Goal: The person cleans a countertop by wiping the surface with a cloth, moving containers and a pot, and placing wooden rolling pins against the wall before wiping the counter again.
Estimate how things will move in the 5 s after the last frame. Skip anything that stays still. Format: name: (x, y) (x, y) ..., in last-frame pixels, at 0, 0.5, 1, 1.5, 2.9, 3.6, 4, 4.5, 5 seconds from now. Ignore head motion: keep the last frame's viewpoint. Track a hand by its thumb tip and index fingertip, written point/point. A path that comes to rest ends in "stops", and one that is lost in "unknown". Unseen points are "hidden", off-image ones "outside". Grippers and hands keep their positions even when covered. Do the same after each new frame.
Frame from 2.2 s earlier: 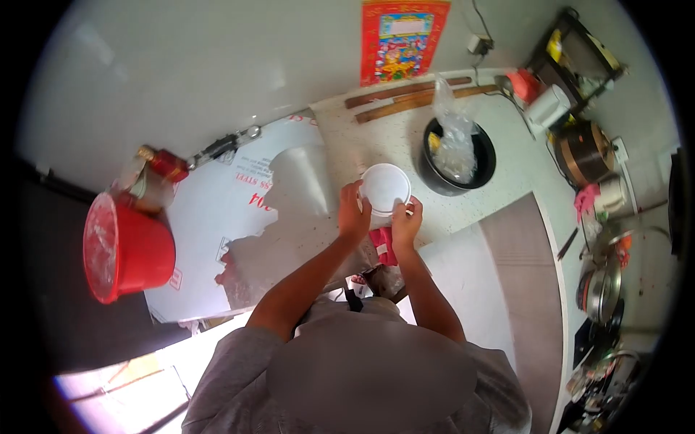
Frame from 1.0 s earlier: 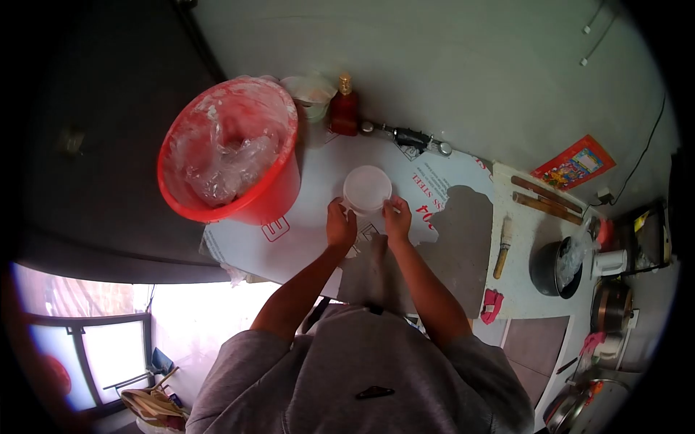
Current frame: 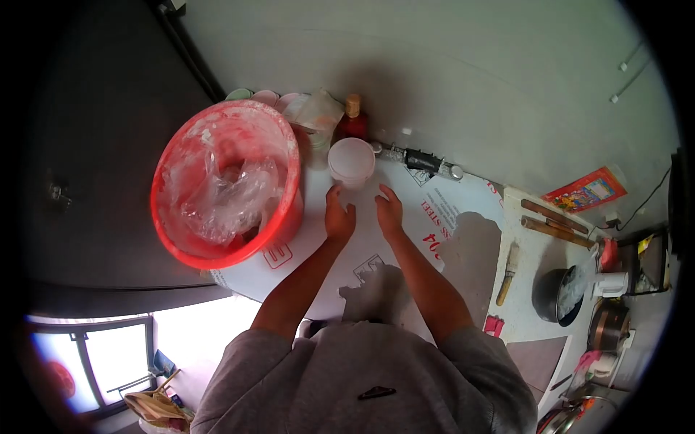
black pot holding a plastic bag: (558, 295) (558, 295) (558, 295) (558, 295) (480, 248) (419, 185) (412, 180) stops
left hand: (350, 206)/(338, 186) (400, 259)/(402, 233) (474, 292)/(481, 275) (548, 304)/(546, 297) (463, 278)/(454, 272) (403, 231)/(389, 211) (397, 229)/(382, 204) (435, 268)/(431, 250) (472, 318)/(480, 300)
right hand: (378, 197)/(380, 187) (418, 252)/(423, 241) (484, 289)/(488, 282) (556, 322)/(553, 324) (494, 284)/(500, 280) (440, 216)/(444, 218) (427, 215)/(429, 213) (458, 263)/(459, 258) (490, 330)/(502, 320)

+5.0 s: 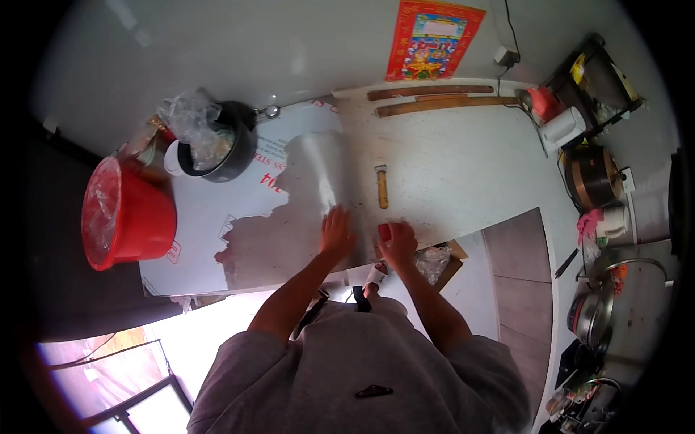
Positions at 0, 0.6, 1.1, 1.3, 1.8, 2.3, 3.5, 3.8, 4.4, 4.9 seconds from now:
pink cloth: (387, 233) (423, 205) (425, 213) (425, 213) (425, 213) (425, 213) (409, 219) (398, 223) stops
wooden-handled brush with white bristles: (381, 174) (381, 174) (379, 167) (357, 175) (314, 191) (320, 185) (314, 193) stops
left hand: (350, 234)/(347, 211) (376, 226)/(377, 205) (343, 219)/(341, 201) (331, 216)/(330, 198) (319, 220)/(318, 208) (338, 212)/(330, 197) (374, 220)/(372, 211) (363, 236)/(359, 212) (357, 239)/(360, 214) (364, 218)/(363, 205)
right hand: (385, 239)/(392, 222) (417, 213)/(420, 197) (368, 208)/(373, 191) (344, 212)/(351, 196) (307, 230)/(311, 212) (380, 222)/(391, 201) (416, 231)/(415, 213) (397, 244)/(401, 221) (387, 252)/(398, 222) (398, 230)/(403, 221)

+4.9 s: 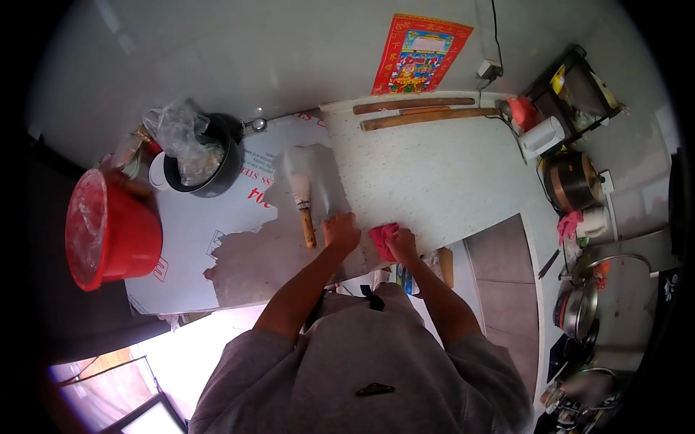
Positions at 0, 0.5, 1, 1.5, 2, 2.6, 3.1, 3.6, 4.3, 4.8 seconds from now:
long light-brown rolling pin: (430, 116) (430, 116) (430, 116) (434, 120) (437, 140) (447, 152) (462, 103) (415, 71) (373, 46) (348, 26)
left hand: (355, 232)/(353, 219) (382, 184)/(379, 165) (385, 148)/(374, 129) (377, 136)/(375, 123) (396, 170)/(389, 163) (380, 204)/(375, 190) (412, 192)/(401, 174) (392, 183)/(379, 167) (374, 160)/(364, 144) (355, 123)/(346, 112)
right hand: (387, 242)/(391, 233) (401, 178)/(403, 172) (406, 145)/(407, 141) (400, 143)/(402, 138) (430, 143)/(430, 148) (431, 158)/(429, 160) (422, 162)/(425, 153) (391, 161)/(396, 143) (374, 151)/(373, 132) (351, 115)/(349, 100)

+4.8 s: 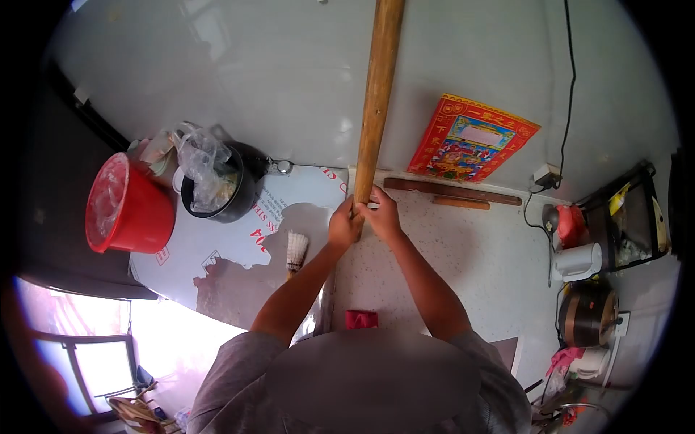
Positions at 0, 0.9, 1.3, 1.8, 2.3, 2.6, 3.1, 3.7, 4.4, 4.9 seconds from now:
long light-brown rolling pin: (377, 103) (371, 88) (369, 95) (367, 96) (367, 96) (367, 96) (367, 96) (367, 96) (367, 95) (368, 90)
reddish-brown rolling pin: (454, 191) (454, 191) (454, 191) (454, 191) (454, 191) (450, 196) (447, 214) (460, 215) (421, 123) (400, 101)
left hand: (362, 212)/(358, 196) (358, 183)/(350, 165) (356, 191)/(343, 176) (388, 225)/(387, 207) (400, 207)/(399, 183) (391, 201)/(393, 184) (390, 232)/(391, 219) (368, 254)/(368, 240) (358, 208)/(345, 183) (362, 190)/(346, 169)
right hand: (359, 204)/(363, 185) (351, 175)/(363, 156) (354, 188)/(372, 168) (397, 220)/(411, 205) (415, 212)/(427, 204) (411, 205)/(422, 198) (417, 214)/(417, 219) (396, 231)/(401, 228) (373, 203)/(385, 196) (365, 187)/(376, 179)

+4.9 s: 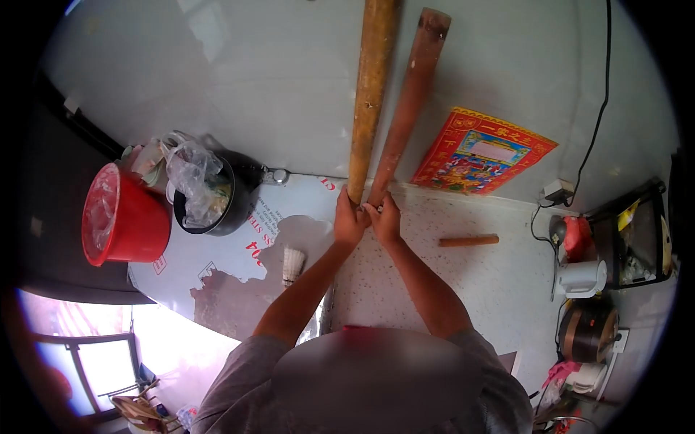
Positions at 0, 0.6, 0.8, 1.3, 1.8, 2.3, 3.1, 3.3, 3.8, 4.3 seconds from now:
long light-brown rolling pin: (368, 103) (363, 106) (362, 108) (353, 120) stops
reddish-brown rolling pin: (405, 112) (389, 109) (388, 110) (375, 124) stops
short wooden rolling pin: (468, 241) (468, 241) (468, 241) (468, 241) (475, 238) (422, 223) (383, 190) (379, 190) (380, 190) (379, 195)
left hand: (361, 208)/(345, 185) (362, 208)/(340, 186) (359, 210)/(338, 190) (389, 246)/(388, 230) (398, 244)/(400, 226) (387, 245)/(391, 229) (367, 234)/(366, 221) (367, 234)/(365, 218) (361, 238)/(360, 224) (360, 263)/(356, 247)
right hand: (365, 204)/(376, 195) (359, 207)/(373, 180) (360, 211)/(376, 183) (401, 241)/(418, 224) (432, 245)/(446, 236) (399, 246)/(409, 248) (375, 220)/(378, 213) (372, 217)/(376, 211) (375, 222)/(382, 207) (388, 256)/(402, 238)

